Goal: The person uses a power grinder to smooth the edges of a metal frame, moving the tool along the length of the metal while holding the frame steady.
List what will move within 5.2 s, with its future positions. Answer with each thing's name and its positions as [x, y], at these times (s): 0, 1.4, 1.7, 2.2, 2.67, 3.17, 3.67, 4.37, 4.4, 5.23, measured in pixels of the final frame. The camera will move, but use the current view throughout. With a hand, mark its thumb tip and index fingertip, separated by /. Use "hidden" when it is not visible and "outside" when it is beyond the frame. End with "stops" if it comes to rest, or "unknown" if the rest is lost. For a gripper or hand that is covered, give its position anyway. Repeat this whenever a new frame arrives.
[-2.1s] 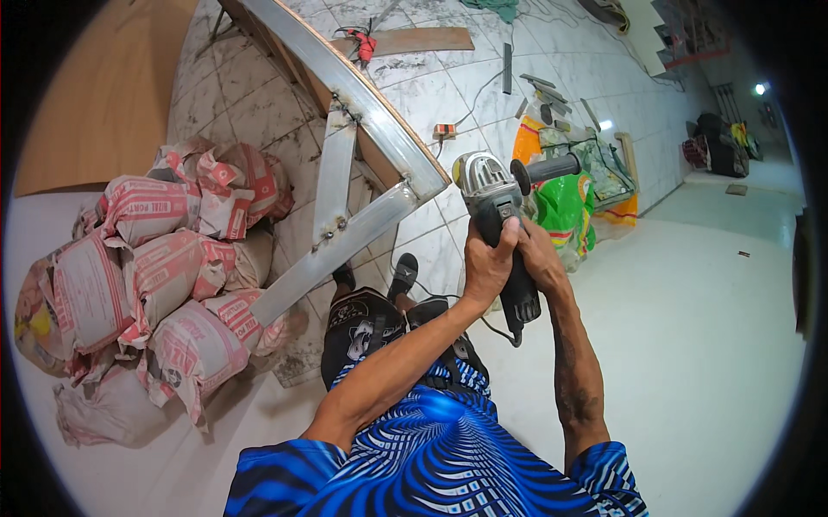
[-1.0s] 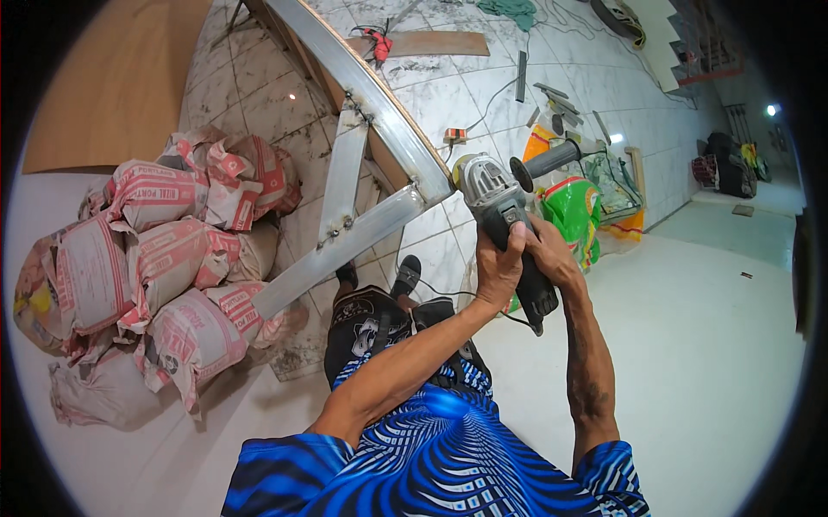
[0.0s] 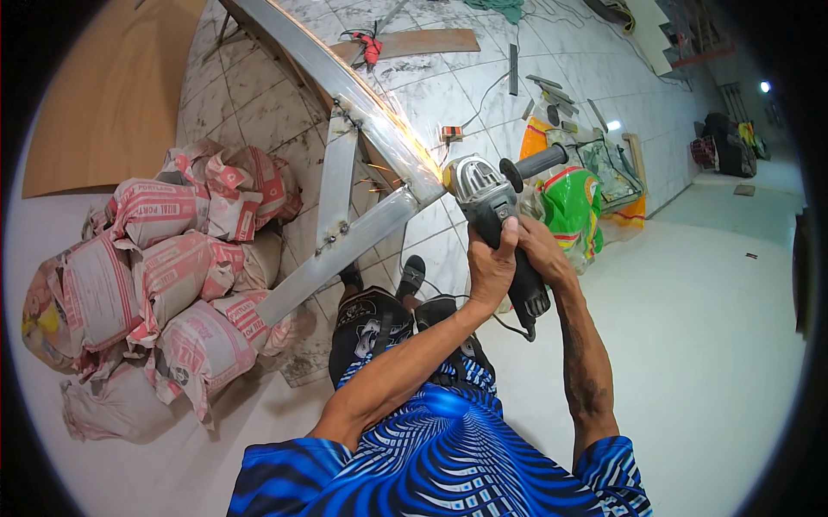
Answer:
grey and black angle grinder: [497, 225] [522, 297] [520, 299] [518, 296] [509, 287] [471, 248] [470, 242] [465, 240] [464, 239] [483, 232]
left hand: [512, 220]/[501, 212] [427, 206]/[437, 168] [424, 213]/[437, 176] [428, 193]/[442, 165] [435, 182]/[447, 171] [493, 266]/[467, 245] [484, 259]/[464, 237] [477, 263]/[464, 239] [477, 263]/[464, 239] [494, 250]/[482, 234]
right hand: [508, 222]/[504, 231] [539, 297]/[509, 302] [537, 303]/[506, 304] [527, 302]/[504, 299] [526, 290]/[494, 294] [493, 244]/[459, 238] [498, 238]/[459, 231] [489, 242]/[456, 233] [488, 242]/[455, 233] [500, 223]/[471, 230]

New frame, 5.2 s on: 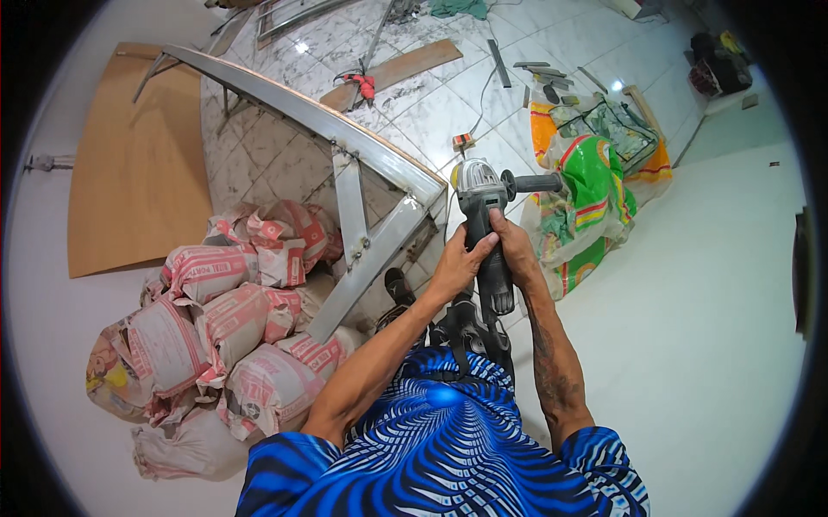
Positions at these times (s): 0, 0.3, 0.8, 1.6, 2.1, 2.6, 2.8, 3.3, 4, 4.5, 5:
grey and black angle grinder: [485, 224] [492, 226] [472, 240] [492, 245] [541, 255] [537, 251] [538, 253] [534, 256] [532, 256] [531, 255] [523, 252]
left hand: [496, 237]/[487, 227] [504, 249]/[491, 232] [485, 259]/[473, 238] [467, 251]/[454, 214] [426, 230]/[432, 194] [436, 198]/[420, 152] [432, 191]/[413, 146] [423, 177]/[391, 138] [423, 216]/[413, 170] [422, 209]/[405, 165] [415, 223]/[403, 190]
right hand: [496, 211]/[478, 226] [510, 222]/[483, 231] [492, 233]/[463, 236] [515, 242]/[478, 245] [565, 260]/[524, 258] [564, 256]/[522, 257] [564, 258]/[522, 258] [561, 260]/[522, 258] [557, 258]/[519, 258] [557, 259]/[517, 261] [546, 254]/[511, 257]

